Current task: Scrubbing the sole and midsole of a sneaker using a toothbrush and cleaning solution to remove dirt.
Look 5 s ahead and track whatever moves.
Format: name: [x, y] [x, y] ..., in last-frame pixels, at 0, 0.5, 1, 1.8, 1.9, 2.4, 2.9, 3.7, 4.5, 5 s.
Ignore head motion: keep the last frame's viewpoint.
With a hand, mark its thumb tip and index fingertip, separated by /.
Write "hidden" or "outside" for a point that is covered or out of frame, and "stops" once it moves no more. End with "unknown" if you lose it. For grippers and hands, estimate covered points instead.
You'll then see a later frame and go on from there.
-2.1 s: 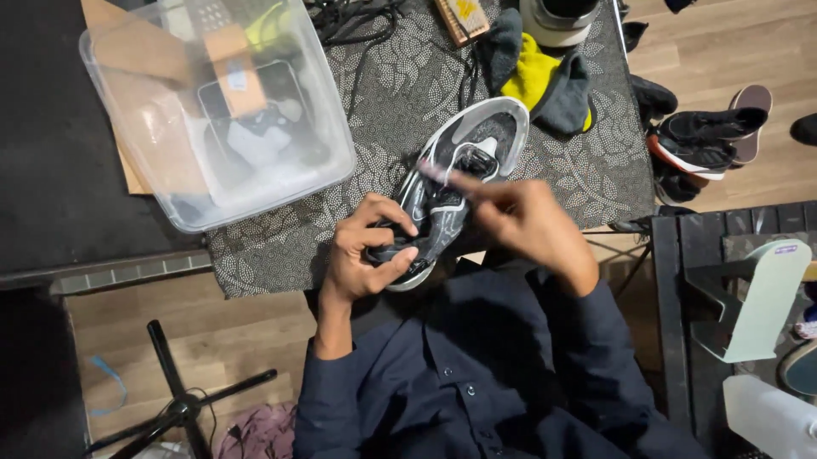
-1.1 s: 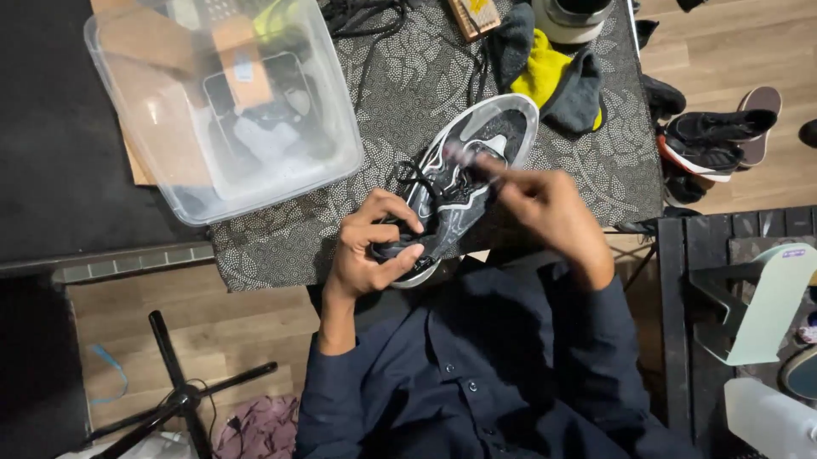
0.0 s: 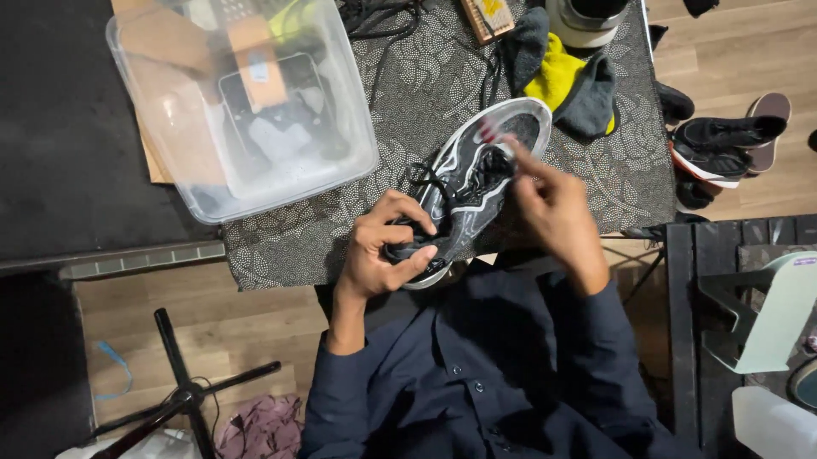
red and clear toothbrush: [511, 150] [521, 139] [541, 138] [543, 124] [522, 148] [488, 184] [491, 198] [517, 155] [481, 204] [492, 188]
right hand: [521, 181]/[502, 138] [534, 167]/[518, 141] [562, 173]/[544, 129] [559, 162]/[551, 123] [538, 180]/[519, 144] [521, 213]/[488, 188] [527, 219]/[495, 197] [546, 185]/[519, 152] [517, 225]/[491, 208] [524, 207]/[497, 190]

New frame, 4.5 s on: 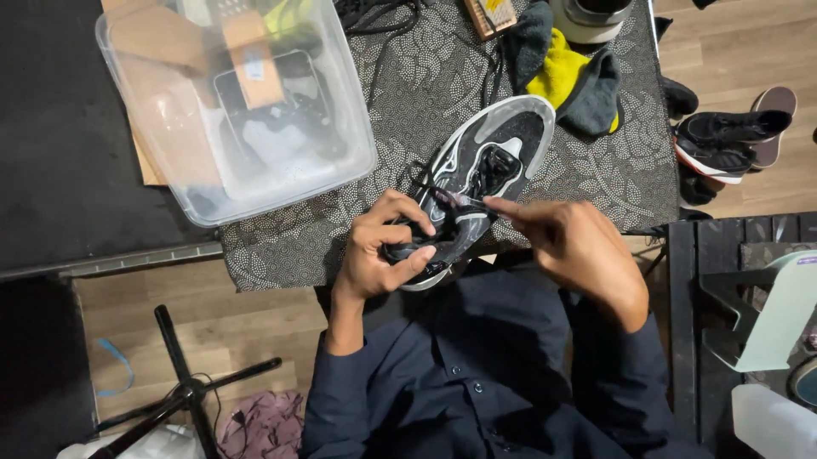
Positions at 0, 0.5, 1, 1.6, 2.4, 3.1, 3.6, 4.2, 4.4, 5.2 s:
red and clear toothbrush: [483, 205] [495, 189] [511, 149] [524, 134] [544, 136] [518, 159] [512, 168] [519, 148] [557, 130] [573, 149]
right hand: [520, 227]/[493, 210] [527, 209]/[499, 191] [530, 179]/[513, 152] [544, 164]/[528, 134] [557, 169]/[548, 131] [539, 185]/[523, 161] [529, 198]/[514, 169] [527, 176]/[522, 146] [562, 158]/[561, 125] [587, 172]/[582, 144]

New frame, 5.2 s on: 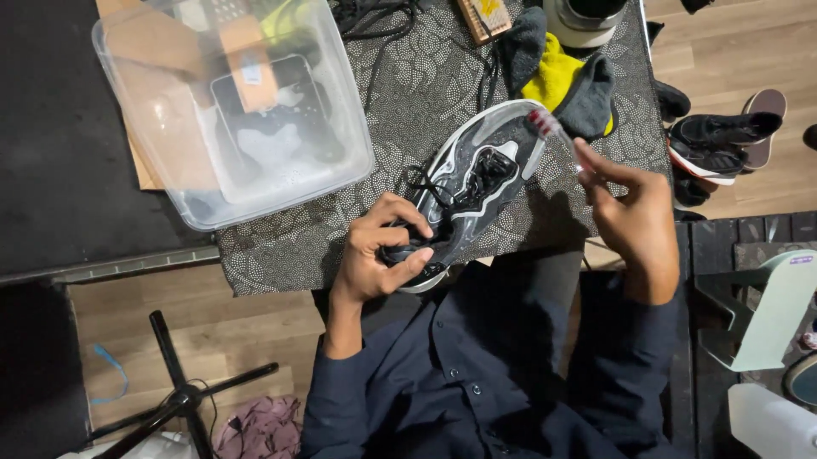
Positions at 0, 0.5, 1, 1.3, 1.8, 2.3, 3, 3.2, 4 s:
red and clear toothbrush: [568, 150] [553, 178] [525, 172] [532, 154] [513, 156] [489, 170] [537, 149] [483, 200] [509, 159]
right hand: [582, 173]/[577, 145] [573, 200]/[560, 171] [540, 198]/[525, 170] [544, 187]/[527, 153] [524, 187]/[512, 166] [506, 194]/[488, 171] [545, 173]/[537, 142] [540, 183]/[523, 156] [525, 187]/[509, 164]

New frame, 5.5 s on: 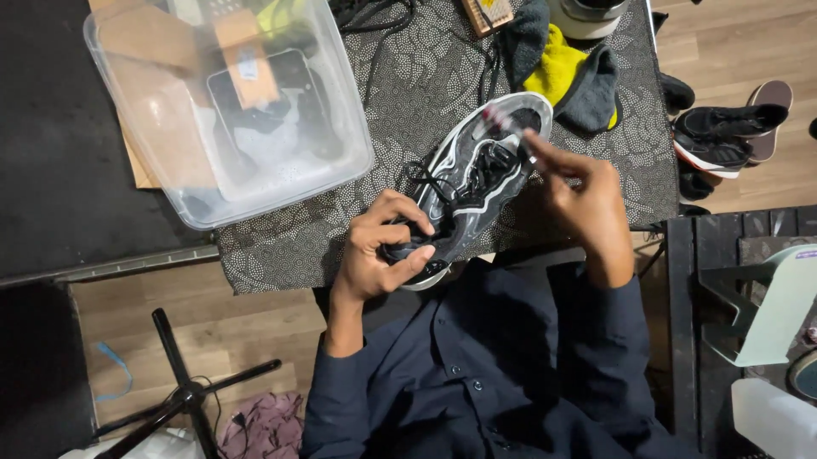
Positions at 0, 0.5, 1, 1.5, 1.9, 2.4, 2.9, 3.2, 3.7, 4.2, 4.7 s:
black and white sneaker: [466, 187] [468, 188] [466, 188] [466, 188] [466, 187] [467, 186] [469, 187] [471, 186] [473, 187] [462, 193] [454, 199]
red and clear toothbrush: [523, 138] [485, 192] [499, 162] [496, 168] [525, 145] [554, 168] [580, 156] [649, 113] [610, 73] [508, 121] [461, 119]
grey and yellow cloth: [562, 68] [562, 68] [562, 68] [562, 68] [562, 68] [562, 68] [562, 68] [562, 68] [563, 68] [482, 156] [466, 135]
left hand: [435, 248]/[407, 260] [437, 248]/[407, 261] [438, 249]/[405, 260] [437, 249]/[407, 259] [436, 248]/[406, 258] [427, 260]/[393, 224] [451, 262]/[374, 219] [448, 263]/[371, 207] [448, 262]/[368, 199] [443, 262]/[374, 195] [444, 257]/[384, 199]
right hand: [535, 165]/[521, 136] [506, 216]/[482, 193] [516, 184]/[496, 156] [517, 189]/[494, 161] [533, 175]/[519, 143] [573, 204]/[561, 172] [591, 205]/[590, 165] [628, 148]/[614, 145] [598, 111]/[584, 109] [514, 169]/[512, 160] [473, 162]/[476, 133]

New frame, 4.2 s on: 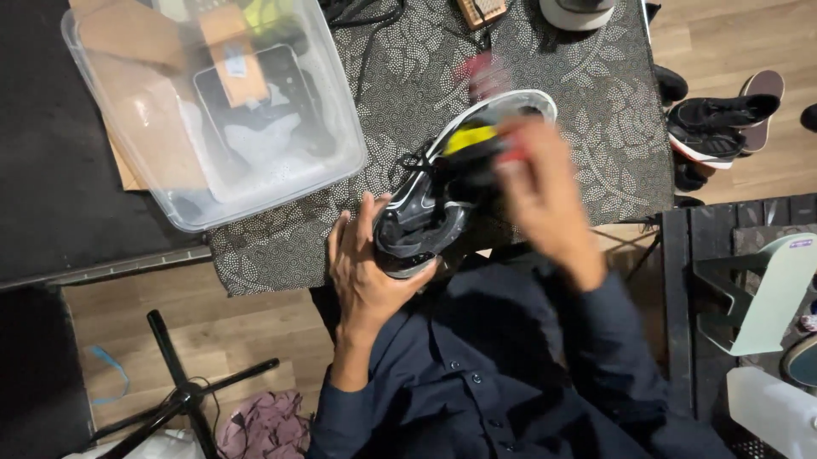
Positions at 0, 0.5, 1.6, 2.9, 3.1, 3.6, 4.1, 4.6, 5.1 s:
black and white sneaker: [453, 189] [445, 195] [457, 184] [484, 121] [485, 122] [487, 107] [483, 132] [464, 122] [477, 121]
red and clear toothbrush: [498, 115] [451, 113] [470, 103] [485, 185] [469, 209] [515, 203] [654, 109] [541, 128] [538, 141]
grey and yellow cloth: [472, 150] [456, 129] [510, 108] [497, 188] [478, 210] [475, 226] [557, 148] [494, 166] [484, 201]
left hand: [436, 259]/[364, 193] [437, 254]/[373, 197] [443, 250]/[387, 200] [465, 233]/[393, 153] [460, 248]/[400, 154] [463, 230]/[436, 160] [411, 188]/[412, 179] [378, 180]/[398, 178] [392, 197]/[358, 163]
right hand: [505, 164]/[502, 154] [464, 157]/[466, 127] [499, 135]/[493, 108] [463, 225]/[464, 202] [456, 250]/[457, 229] [482, 225]/[483, 218] [613, 123]/[606, 121] [506, 161]/[505, 151] [513, 173]/[502, 170]

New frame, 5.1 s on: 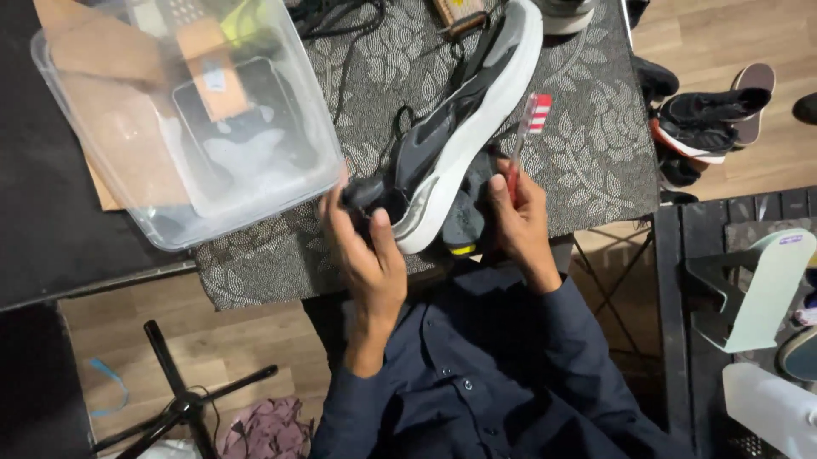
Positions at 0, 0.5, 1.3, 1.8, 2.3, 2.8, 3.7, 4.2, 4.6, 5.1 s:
black and white sneaker: [457, 130] [432, 119] [443, 121] [439, 131] [441, 128] [441, 128] [441, 128] [449, 141] [483, 181] [480, 180]
red and clear toothbrush: [522, 147] [531, 150] [640, 114] [566, 133] [396, 225] [260, 182] [215, 174] [186, 179] [418, 177] [446, 197]
grey and yellow cloth: [470, 208] [467, 218] [549, 141] [557, 144] stops
left hand: [373, 209]/[339, 176] [438, 204]/[377, 158] [415, 195]/[381, 156] [432, 198]/[389, 158] [386, 236]/[441, 256] [247, 189]/[265, 173] [201, 200]/[201, 165] [200, 224]/[168, 171] [392, 226]/[405, 179] [426, 235]/[437, 199]
right hand: [499, 179]/[488, 176] [499, 168]/[482, 178] [607, 128]/[593, 98] [557, 169]/[543, 169] [450, 272]/[424, 267] [540, 207]/[510, 238] [460, 254]/[480, 186] [445, 245]/[491, 158] [486, 287]/[553, 196] [479, 287]/[581, 202]

